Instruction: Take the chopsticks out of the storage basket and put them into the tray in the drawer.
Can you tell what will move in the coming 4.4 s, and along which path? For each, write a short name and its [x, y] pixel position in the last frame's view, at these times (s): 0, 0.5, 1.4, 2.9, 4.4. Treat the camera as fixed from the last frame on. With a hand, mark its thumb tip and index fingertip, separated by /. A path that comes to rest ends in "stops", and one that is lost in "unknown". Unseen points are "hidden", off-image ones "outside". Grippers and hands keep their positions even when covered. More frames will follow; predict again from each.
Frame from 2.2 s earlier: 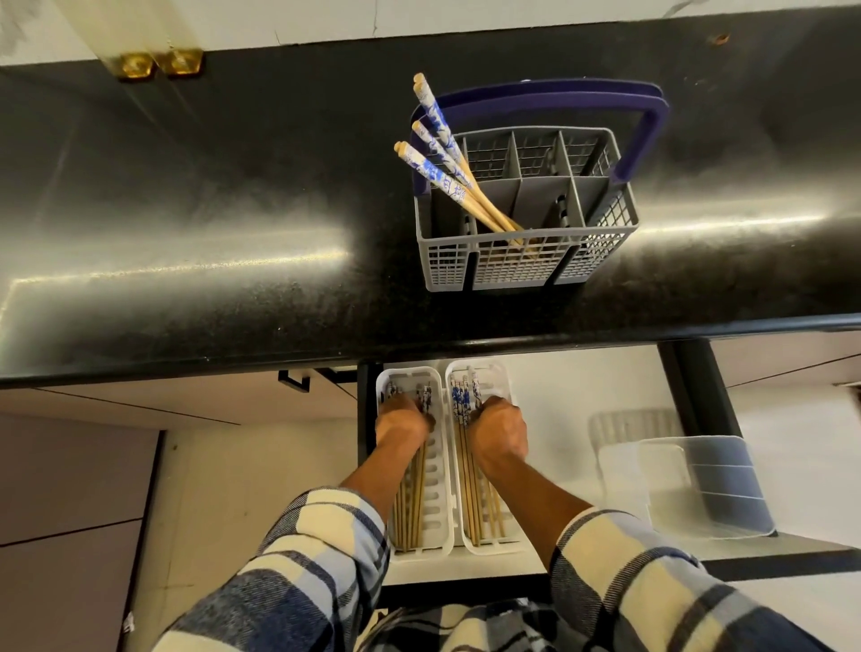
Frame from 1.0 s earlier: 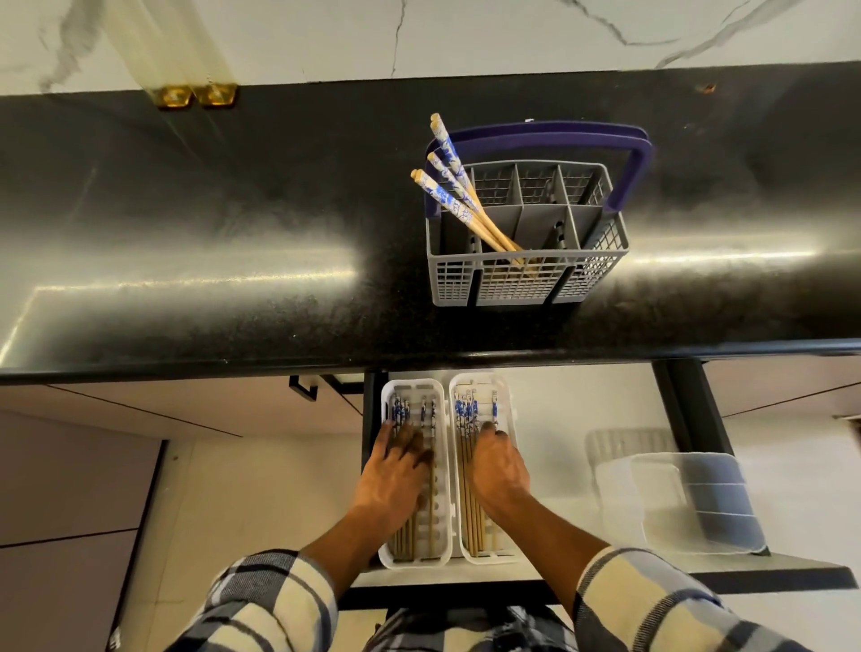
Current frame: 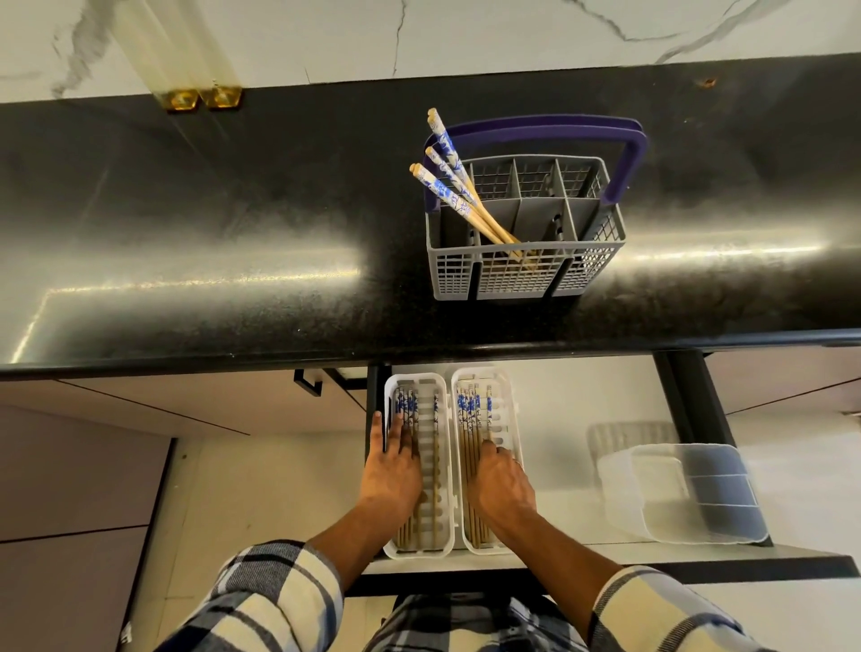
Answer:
left hand: [414, 482]/[417, 423] [425, 485]/[419, 428] [421, 482]/[420, 432] [402, 500]/[418, 438] [429, 493]/[428, 442]
right hand: [479, 468]/[483, 446] [473, 472]/[473, 463] stops

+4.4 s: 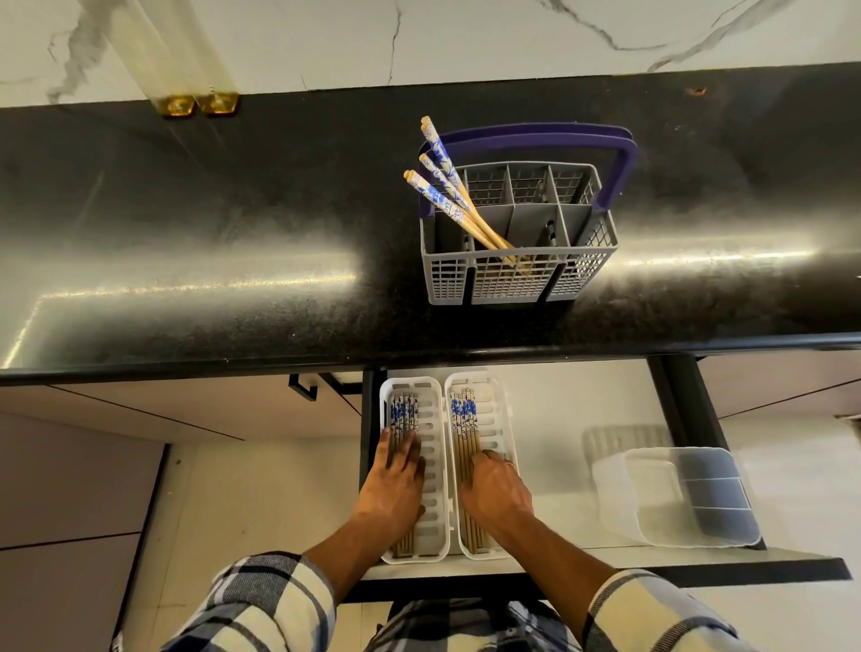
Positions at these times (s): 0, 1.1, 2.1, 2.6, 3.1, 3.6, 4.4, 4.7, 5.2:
pair of wooden chopsticks with blue-white tops: [460, 218] [460, 218] [433, 197] [353, 185] [406, 407] [412, 447] [423, 451] [423, 460] [424, 474]
pair of wooden chopsticks with blue-white tops: [460, 191] [460, 191] [475, 153] [519, 164] [503, 410] [496, 461] [490, 458] [487, 460] [484, 468]
left hand: [424, 498]/[424, 446] [450, 218]/[426, 215] [379, 103]/[402, 120] [293, 43]/[309, 28] [410, 386]/[415, 372] [413, 416]/[418, 404] [424, 422]/[428, 415] [429, 438]/[429, 428] [418, 441]/[413, 440]
right hand: [466, 477]/[470, 466] [482, 196]/[480, 174] [465, 116]/[471, 120] [522, 89]/[521, 89] [494, 400]/[503, 413] [486, 442]/[494, 457] [476, 433]/[485, 433] [479, 435]/[486, 436] [483, 436]/[487, 439]

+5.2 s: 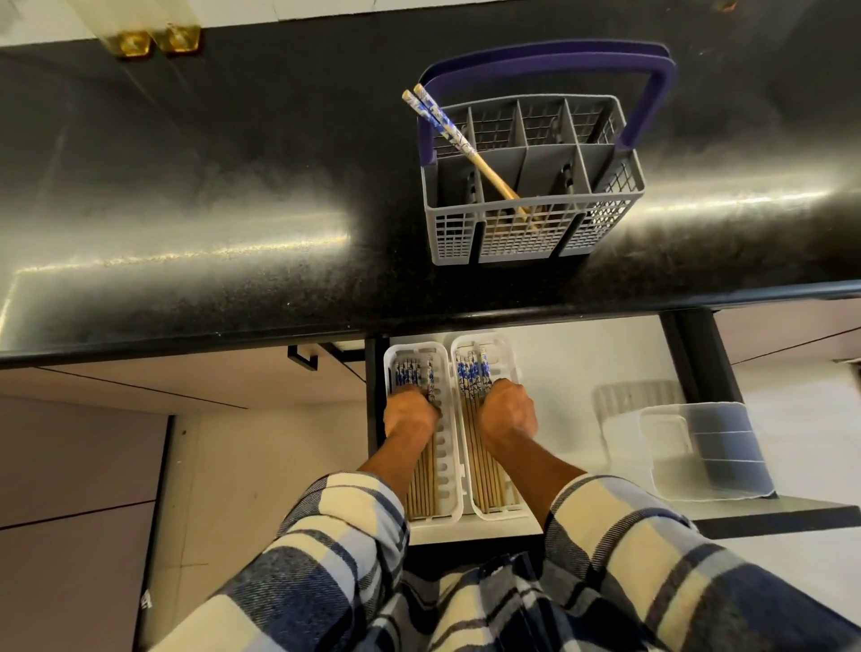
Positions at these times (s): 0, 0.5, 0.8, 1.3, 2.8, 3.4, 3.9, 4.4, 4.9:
wooden chopstick with blue-white top: [470, 156] [470, 156] [470, 156] [470, 156] [462, 163] outside [389, 170] [431, 419] [437, 436]
wooden chopstick with blue-white top: [475, 153] [475, 153] [475, 153] [475, 153] [472, 163] outside [586, 141] [510, 411] [509, 432]
left hand: [426, 407]/[419, 406] [421, 404]/[416, 403] [426, 406]/[423, 406] [426, 412]/[423, 410] [457, 160]/[463, 156] outside [373, 134]/[393, 118] [429, 396]/[426, 394] [434, 403]/[436, 405]
right hand: [492, 400]/[496, 403] [489, 407]/[493, 405] [488, 405]/[492, 400] [487, 413]/[488, 410] [493, 167]/[488, 182] outside [598, 169]/[589, 176] [516, 410]/[508, 414] [508, 409]/[509, 404]

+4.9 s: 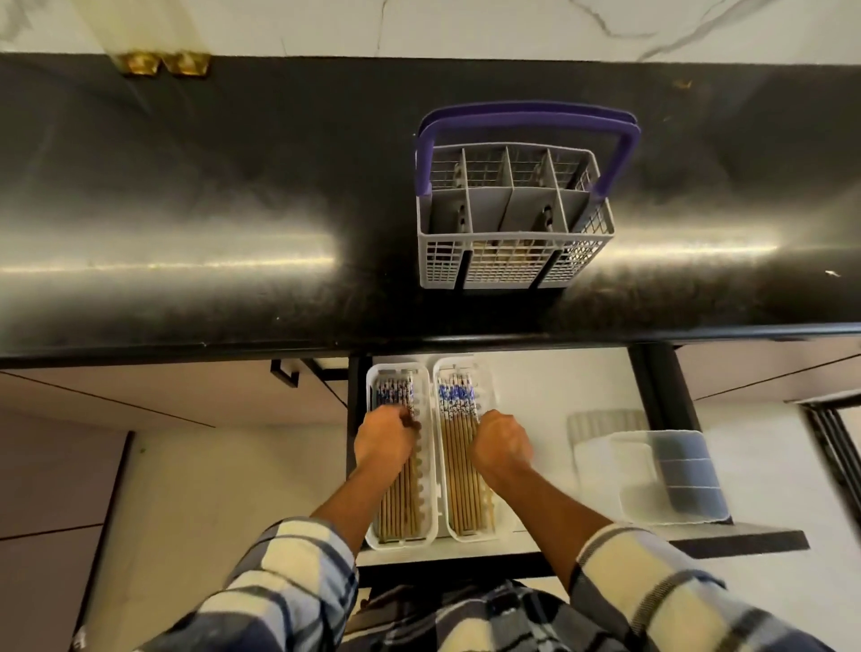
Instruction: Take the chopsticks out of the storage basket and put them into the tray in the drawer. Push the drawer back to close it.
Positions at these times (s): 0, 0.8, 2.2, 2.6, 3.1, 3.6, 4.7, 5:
kitchen drawer with black rails: [527, 450] [527, 450] [527, 450] [527, 450] [527, 450] [540, 450] [534, 406] [526, 392]
left hand: [414, 423]/[416, 426] [417, 419]/[412, 420] [410, 443]/[402, 434] [414, 428]/[408, 427] [416, 455]/[382, 394] [415, 532]/[379, 473] [409, 430]/[374, 383] [412, 402]/[375, 355]
right hand: [486, 431]/[486, 427] [469, 428]/[476, 425] [475, 441]/[473, 440] [467, 422]/[468, 422] [541, 468]/[554, 415] [620, 513]/[636, 464] [601, 419]/[623, 376] [584, 400]/[618, 347]

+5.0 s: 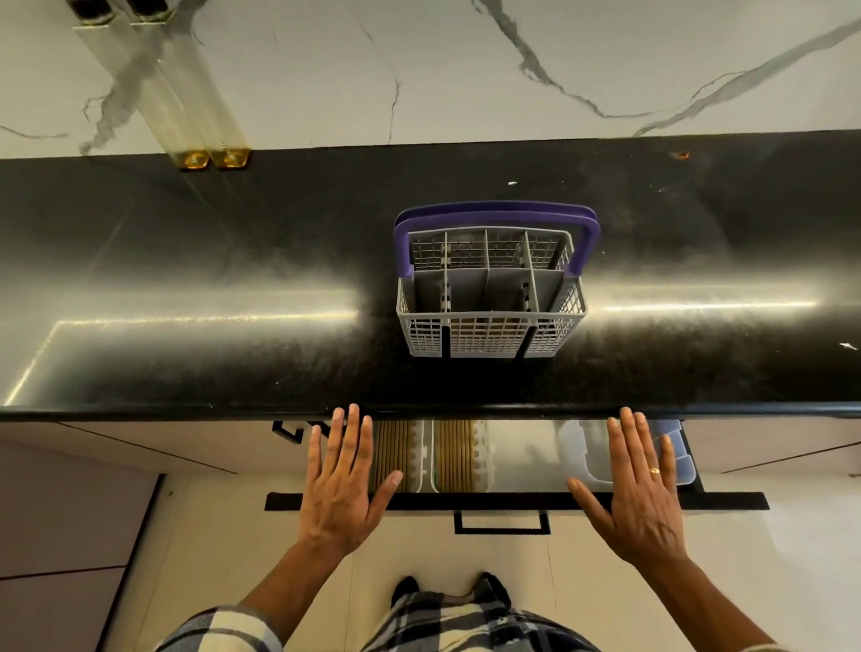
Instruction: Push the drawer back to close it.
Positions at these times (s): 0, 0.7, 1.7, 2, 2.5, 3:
kitchen drawer with black rails: [514, 462] [503, 434] [493, 428] stops
left hand: [395, 469]/[364, 420] [401, 442]/[373, 386] [386, 432]/[377, 388] [379, 427]/[376, 386] [408, 435]/[378, 384] [395, 328]/[360, 284]
right hand: [570, 476]/[608, 420] [565, 448]/[600, 395] [575, 416]/[601, 375] [575, 419]/[601, 371] [547, 420]/[599, 369] [577, 337]/[609, 292]

